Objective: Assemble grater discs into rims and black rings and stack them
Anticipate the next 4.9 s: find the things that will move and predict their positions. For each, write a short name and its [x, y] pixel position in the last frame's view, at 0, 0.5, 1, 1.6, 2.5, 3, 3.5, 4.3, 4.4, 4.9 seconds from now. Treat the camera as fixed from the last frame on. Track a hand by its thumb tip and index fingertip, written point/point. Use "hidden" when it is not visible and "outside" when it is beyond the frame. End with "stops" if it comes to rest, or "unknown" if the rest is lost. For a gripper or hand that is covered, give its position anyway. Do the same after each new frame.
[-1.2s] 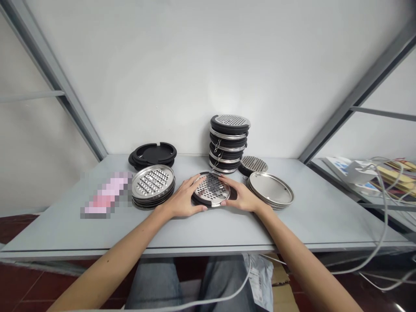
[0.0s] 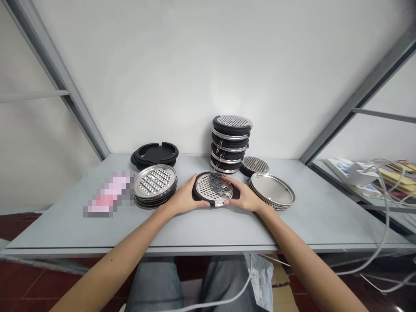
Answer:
steel grater with black ring: [213, 188] [213, 189] [214, 181] [215, 178] [211, 181] [210, 188] [210, 189] [211, 190] [212, 189] [217, 182]
left hand: [210, 205]/[203, 174] [209, 206]/[202, 174] [207, 189]/[206, 179] [196, 178]/[198, 171] [207, 195]/[209, 183] [210, 209]/[199, 173] unknown
right hand: [225, 203]/[222, 176] [224, 205]/[220, 179] [228, 186]/[229, 168] [233, 182]/[231, 173] [223, 193]/[220, 180] [219, 206]/[217, 182] [218, 206]/[220, 176] [220, 210]/[219, 175] [221, 206]/[220, 176] [238, 178]/[224, 177]

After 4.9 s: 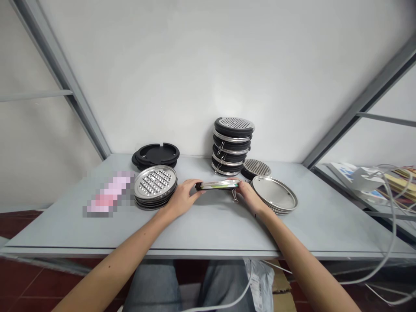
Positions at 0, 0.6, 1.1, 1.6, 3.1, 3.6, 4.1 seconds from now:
left hand: [204, 191]/[204, 182] [204, 192]/[209, 184] [202, 187]/[202, 178] [200, 191]/[205, 185] [203, 191]/[200, 173] [200, 190]/[205, 184] [205, 197]/[214, 191]
right hand: [238, 180]/[224, 179] [226, 193]/[224, 180] [233, 183]/[230, 175] [228, 193]/[228, 176] [237, 186]/[238, 177] [233, 191]/[236, 173] [223, 201]/[213, 192]

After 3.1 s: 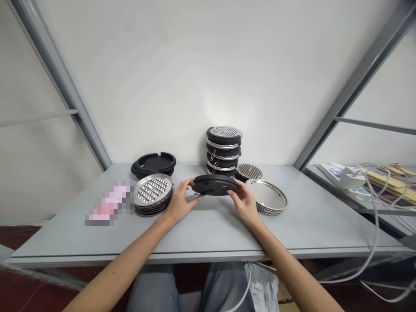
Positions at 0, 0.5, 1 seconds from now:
steel grater with black ring: [214, 185] [212, 190] [210, 192]
left hand: [199, 196]/[194, 180] [195, 195]/[199, 189] [200, 201]/[208, 196]
right hand: [229, 190]/[230, 181] [226, 195]/[228, 178] [217, 204]/[207, 196]

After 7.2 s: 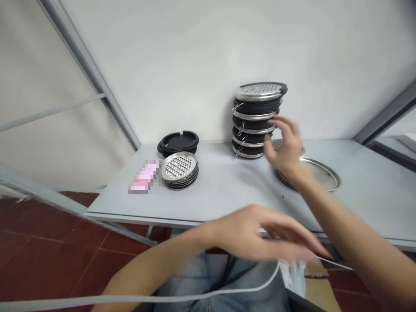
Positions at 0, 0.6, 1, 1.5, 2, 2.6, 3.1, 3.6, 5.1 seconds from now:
round steel rim plate: [313, 173] [313, 173] [313, 173] [313, 173] [313, 173] [308, 167] [299, 152] [231, 170] [231, 171]
perforated steel grater disc: [278, 145] [278, 145] [278, 145] [278, 145] [278, 145] [278, 145] [278, 145] [278, 145] [288, 145]
left hand: [289, 232]/[293, 231] [227, 172]/[233, 170] [223, 175]/[228, 173] [224, 176]/[227, 174] [223, 176]/[227, 174] [224, 176]/[227, 174] [224, 173]/[227, 169] [220, 167]/[223, 161] [221, 174]/[224, 169]
right hand: [266, 138]/[267, 123] [239, 169]/[233, 169] [236, 171]/[232, 170] [236, 171]/[232, 171] [244, 167]/[239, 166] [300, 174]/[295, 175] [311, 154]/[306, 152] [231, 182]/[228, 184] [283, 156]/[288, 149]

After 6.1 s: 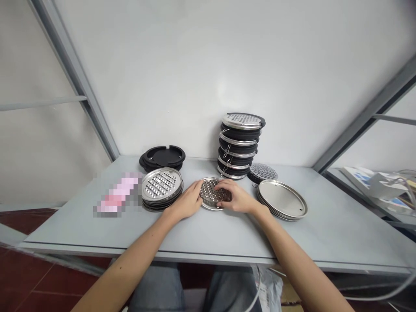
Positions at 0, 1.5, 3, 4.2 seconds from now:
left hand: [199, 197]/[208, 180] [205, 199]/[210, 182] [213, 210]/[214, 183] [213, 210]/[211, 184]
right hand: [219, 205]/[214, 190] [226, 188]/[224, 189] [227, 186]/[226, 189] [228, 191]/[226, 192]

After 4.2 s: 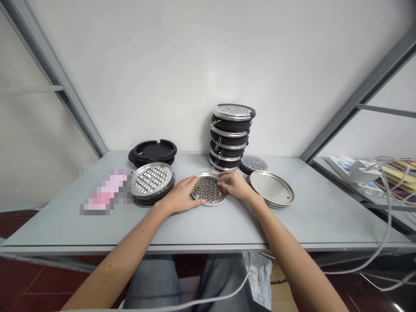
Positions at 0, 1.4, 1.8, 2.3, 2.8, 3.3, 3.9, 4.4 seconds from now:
left hand: [204, 202]/[203, 177] [204, 208]/[204, 190] [204, 209]/[202, 198] [205, 208]/[201, 199] [208, 206]/[204, 180] [201, 188]/[201, 180] [212, 213]/[206, 175] [212, 213]/[206, 177]
right hand: [220, 183]/[218, 184] [220, 181]/[216, 182] [218, 180]/[215, 182] [220, 182]/[216, 184] [223, 178]/[218, 177] [225, 181]/[216, 180] [214, 182]/[209, 179] [209, 185]/[206, 178]

